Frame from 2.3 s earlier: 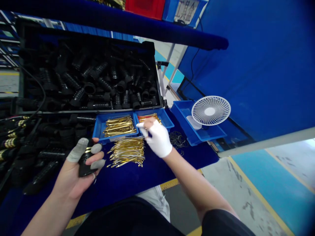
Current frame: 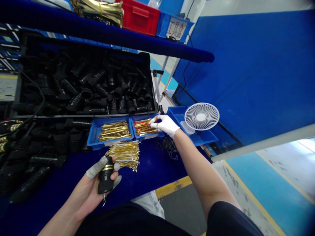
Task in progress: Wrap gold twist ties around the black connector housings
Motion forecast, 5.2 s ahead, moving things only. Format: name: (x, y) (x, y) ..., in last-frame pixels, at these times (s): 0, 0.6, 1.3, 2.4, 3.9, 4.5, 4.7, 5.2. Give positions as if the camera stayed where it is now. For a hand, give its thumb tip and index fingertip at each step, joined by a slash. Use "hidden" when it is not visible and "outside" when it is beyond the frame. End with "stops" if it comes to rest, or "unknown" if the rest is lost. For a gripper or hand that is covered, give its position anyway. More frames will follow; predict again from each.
black connector housing: (106, 176) (105, 180) (103, 178) (108, 170) (118, 193) (124, 184) (122, 186) (117, 180)
gold tie with red wire: (149, 126) (149, 129) (155, 127) (120, 167) (132, 189) (114, 199) (110, 201) (108, 200)
left hand: (108, 163)/(114, 158) (107, 166)/(113, 163) (104, 166)/(110, 162) (99, 157)/(116, 156) (119, 178)/(127, 176) (124, 178)/(126, 171) (127, 181)/(127, 174) (123, 173)/(122, 168)
right hand: (152, 122)/(152, 121) (152, 125)/(155, 122) (163, 115)/(163, 116) (122, 167)/(124, 168) (123, 186)/(126, 186) (132, 173)/(135, 177) (128, 184)/(130, 188) (154, 162)/(145, 178)

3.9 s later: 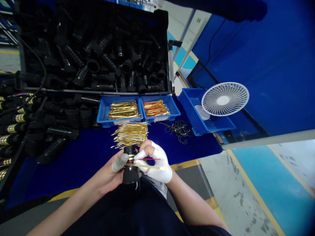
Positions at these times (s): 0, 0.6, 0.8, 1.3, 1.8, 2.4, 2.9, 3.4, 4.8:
black connector housing: (130, 167) (135, 160) (133, 161) (128, 155) (127, 149) (133, 155) (133, 140) (117, 147) (133, 148)
gold tie with red wire: (144, 165) (126, 171) (123, 172) (120, 171) (121, 163) (151, 148) (132, 137) hidden (134, 145)
left hand: (131, 154)/(138, 153) (136, 154)/(137, 148) (139, 157)/(138, 152) (134, 151)/(132, 146) (120, 139)/(126, 139) (141, 166)/(132, 148) (137, 142)/(132, 130) (127, 137)/(126, 134) (134, 141)/(140, 137)
right hand: (136, 162)/(138, 162) (144, 151)/(146, 155) (139, 161)/(141, 164) (169, 143)/(158, 157) (132, 158)/(131, 144) (143, 149)/(148, 152) (137, 150)/(135, 145) (167, 132)/(164, 128) (168, 132)/(168, 129)

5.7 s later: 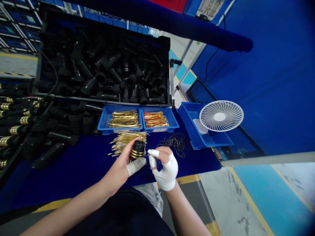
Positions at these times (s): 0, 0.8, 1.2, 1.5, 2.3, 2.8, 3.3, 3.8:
black connector housing: (138, 151) (132, 160) (132, 153) (138, 150) (141, 155) (137, 172) (131, 165) (132, 155)
gold tie with red wire: (137, 155) (137, 154) (137, 154) (138, 154) (137, 159) (134, 178) (131, 165) (132, 156)
black rubber ring: hidden hidden (167, 144) (146, 153) (142, 152) hidden hidden hidden
left hand: (144, 158)/(140, 138) (138, 154)/(139, 141) (141, 154)/(137, 140) (146, 156)/(140, 137) (141, 167)/(144, 141) (137, 160)/(145, 155) (130, 150)/(146, 160) (137, 155)/(136, 148)
right hand: (153, 158)/(150, 153) (156, 151)/(155, 145) (170, 142)/(169, 140) (153, 156)/(150, 153) (141, 159)/(141, 146) (134, 180)/(133, 159) (153, 154)/(150, 145) (169, 143)/(166, 138)

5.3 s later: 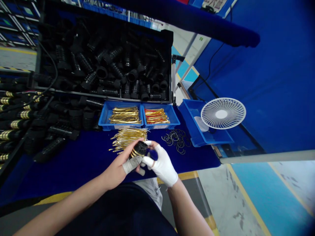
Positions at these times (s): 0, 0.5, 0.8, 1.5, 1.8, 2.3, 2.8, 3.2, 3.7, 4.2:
black connector housing: (139, 151) (131, 162) (124, 169) (62, 118) (64, 129) (68, 148) stops
black connector housing: hidden hidden hidden hidden (69, 121) (96, 154) (107, 159) (109, 159) (102, 162) (124, 176)
gold tie with red wire: (136, 153) (129, 166) hidden hidden hidden (68, 147) stops
gold tie with white wire: hidden hidden hidden (115, 133) (155, 131) (142, 142) (113, 156) (112, 156) (121, 157) (135, 179)
left hand: (142, 157)/(142, 139) (132, 152)/(139, 149) (119, 168)/(121, 149) (82, 126)/(76, 109) (83, 123)/(77, 122) (104, 161)/(99, 148) (101, 141)/(117, 144) (110, 148)/(117, 144) (104, 144)/(115, 146) (123, 159)/(132, 159)
right hand: (141, 157)/(143, 146) (128, 165)/(128, 154) (121, 173)/(119, 158) (113, 135)/(113, 135) (167, 122)/(163, 123) (151, 136)/(151, 138) (116, 156)/(118, 160) (116, 157)/(119, 161) (146, 155)/(144, 152) (132, 164)/(135, 168)

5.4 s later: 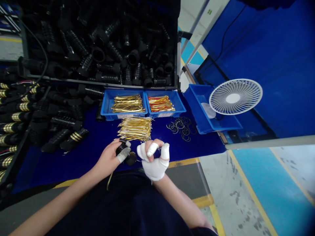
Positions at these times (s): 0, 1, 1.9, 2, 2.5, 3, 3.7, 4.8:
black connector housing: (126, 153) (104, 147) (105, 140) (104, 140) (118, 166) (125, 157) (123, 155) (106, 154)
gold tie with white wire: (112, 172) (104, 148) hidden hidden hidden hidden hidden (106, 143)
gold tie with dark wire: hidden (117, 101) (119, 138) (119, 139) (138, 152) (120, 162) (109, 175) (107, 139)
left hand: (130, 150)/(131, 150) (98, 127)/(110, 135) (120, 144)/(114, 132) (116, 142)/(113, 132) (119, 145)/(127, 151) (124, 145)/(131, 138) (129, 152)/(130, 148) (107, 134)/(115, 140)
right hand: (169, 143)/(154, 158) (123, 107)/(122, 107) (114, 143)/(119, 145) (118, 140)/(118, 141) (121, 157)/(121, 153) (130, 153)/(131, 155) (156, 153)/(150, 162) (160, 103)/(158, 103)

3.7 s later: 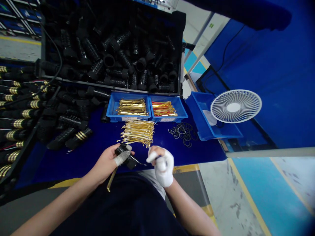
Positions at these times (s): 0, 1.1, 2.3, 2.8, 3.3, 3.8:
black connector housing: (126, 157) (110, 154) hidden (113, 137) (118, 138) (119, 142)
gold tie with white wire: hidden (111, 144) hidden (114, 133) hidden hidden
gold tie with dark wire: (113, 176) (112, 139) hidden (117, 130) (125, 126) (133, 122)
gold tie with red wire: hidden hidden (165, 100) (147, 122) (132, 139) (133, 128)
left hand: (132, 153)/(133, 150) (112, 135)/(120, 142) unknown
right hand: (160, 155)/(153, 164) (163, 108)/(161, 108) (167, 102)/(166, 101) (154, 119)/(154, 122) (128, 145)/(132, 147) unknown

